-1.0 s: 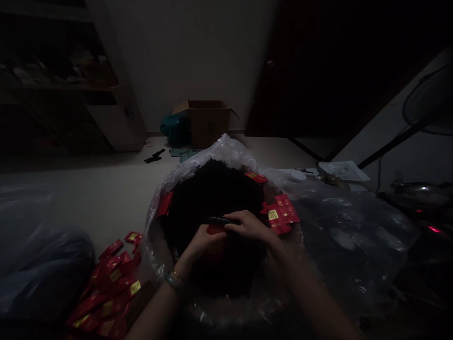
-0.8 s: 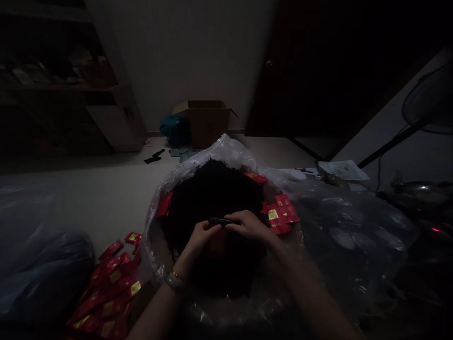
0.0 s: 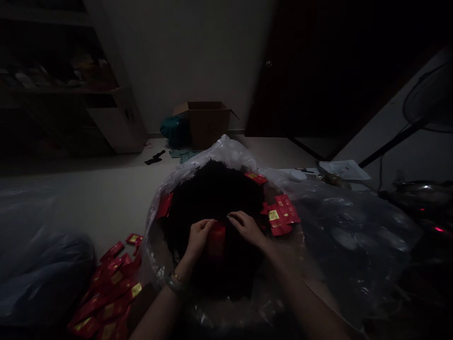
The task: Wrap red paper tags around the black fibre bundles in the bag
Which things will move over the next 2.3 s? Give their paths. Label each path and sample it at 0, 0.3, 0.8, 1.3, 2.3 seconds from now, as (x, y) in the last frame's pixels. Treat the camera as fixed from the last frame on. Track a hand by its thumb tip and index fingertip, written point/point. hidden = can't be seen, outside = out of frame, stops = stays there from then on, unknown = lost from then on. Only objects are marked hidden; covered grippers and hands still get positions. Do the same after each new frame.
red pouch with gold label: (216, 241) (214, 249) (216, 242) (176, 223) (165, 250)
left hand: (216, 220)/(218, 222) (214, 220)/(218, 225) (215, 220)/(207, 208) (201, 214)/(207, 213) (215, 223)/(217, 221)
right hand: (229, 220)/(226, 216) (217, 223)/(220, 229) (220, 230)/(216, 223) (209, 213)/(204, 196) (271, 224)/(275, 211)

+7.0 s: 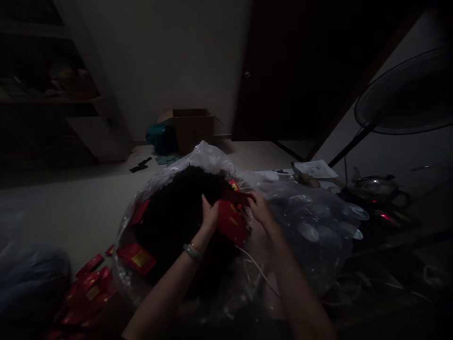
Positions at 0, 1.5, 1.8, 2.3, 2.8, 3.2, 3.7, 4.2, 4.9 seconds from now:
black handheld heat sealer: hidden hidden (208, 225) (208, 225) (208, 225) (210, 226) (213, 217) (207, 218) (207, 218)
red pouch with gold label: hidden (199, 228) (203, 232) (198, 232) (193, 240) (185, 236) stops
stack of flat red pouches: (232, 218) (222, 220) stops
left hand: (221, 201)/(209, 189) (193, 235)/(194, 229) (193, 236)/(196, 236) (190, 235)/(191, 224) (188, 247)/(193, 231) (186, 240)/(183, 227) stops
right hand: (247, 198)/(241, 195) (201, 228)/(200, 233) (196, 239)/(197, 240) (193, 240)/(187, 236) (196, 231)/(191, 233) (216, 216)/(213, 218) (218, 228)/(223, 211) (200, 262)/(191, 239) (202, 232)/(201, 225)

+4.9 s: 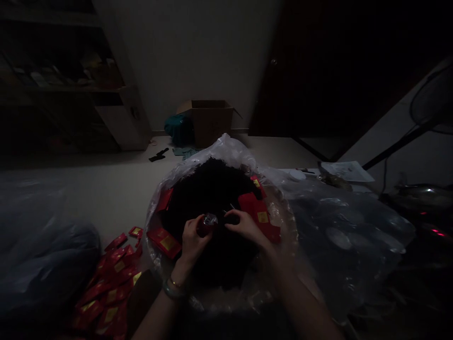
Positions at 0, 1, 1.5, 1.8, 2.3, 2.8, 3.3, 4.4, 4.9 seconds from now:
right hand: (226, 225)/(224, 217) (209, 202)/(206, 185) (208, 213)/(199, 197) (216, 243)/(206, 222) (221, 230)/(212, 214) (224, 255)/(218, 227) (225, 251)/(222, 219) (222, 235)/(215, 225) (221, 220)/(213, 213)

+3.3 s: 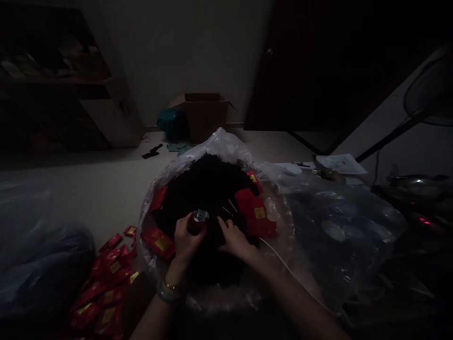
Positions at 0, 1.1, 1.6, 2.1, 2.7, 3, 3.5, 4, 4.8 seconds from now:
red pouch with gold label: (197, 222) (201, 223) (202, 225) (203, 225) (203, 225) (203, 225) (206, 227) (213, 229) (213, 234)
left hand: (203, 224)/(194, 213) (205, 226)/(198, 214) (206, 228)/(203, 215) (207, 228)/(203, 215) (208, 230)/(203, 215) (208, 230)/(203, 213) (212, 232)/(206, 215) (221, 245)/(215, 238) (219, 241)/(220, 233)
right hand: (223, 248)/(219, 217) (220, 233)/(213, 223) (218, 219)/(210, 212) (215, 223)/(203, 203) (212, 223)/(204, 211) (210, 226)/(206, 220) (206, 235)/(206, 223) (216, 213)/(215, 219) (212, 223)/(208, 221)

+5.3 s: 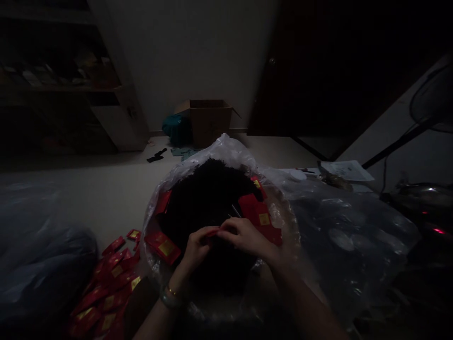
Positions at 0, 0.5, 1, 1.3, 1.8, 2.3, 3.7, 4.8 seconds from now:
red pouch with gold label: (214, 237) (217, 236) (210, 234) (209, 234) (211, 236) (212, 251) (217, 247) (210, 236)
left hand: (216, 241)/(220, 231) (213, 240)/(221, 232) (212, 235)/(215, 227) (210, 236)/(213, 227) (220, 242)/(218, 229) (211, 228)/(214, 234) (213, 227)/(214, 228) (218, 233)/(217, 230)
right hand: (218, 232)/(219, 234) (225, 239)/(221, 235) (232, 221)/(230, 221) (206, 237)/(207, 236) (221, 235)/(215, 224) (216, 229)/(215, 225) (216, 225)/(218, 227) (239, 216)/(242, 201)

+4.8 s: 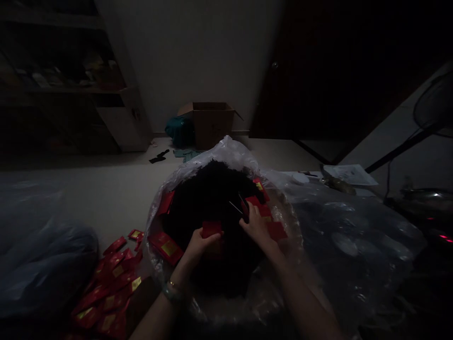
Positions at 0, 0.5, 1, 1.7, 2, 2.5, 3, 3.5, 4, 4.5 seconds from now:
black handheld heat sealer: (240, 209) (234, 222) (222, 230) (224, 230) (224, 231) (224, 232) (223, 231) (234, 220) hidden hidden
red pouch with gold label: (212, 237) (213, 238) (215, 245) (215, 247) (215, 247) (213, 248) (214, 247) (212, 245) (216, 247) (189, 213)
left hand: (221, 234)/(220, 231) (223, 237)/(220, 234) (227, 243)/(226, 237) (224, 243)/(223, 236) (216, 231)/(217, 227) (216, 232)/(217, 229) (217, 231)/(217, 228) (216, 230)/(213, 224) (213, 226)/(213, 234) (193, 219)/(201, 220)
right hand: (242, 218)/(245, 202) (236, 232)/(232, 219) (226, 239)/(221, 226) (227, 238)/(222, 226) (225, 239)/(219, 229) (221, 238)/(218, 232) (222, 237)/(218, 232) (229, 224)/(229, 219) (217, 229)/(217, 230) (215, 211)/(211, 205)

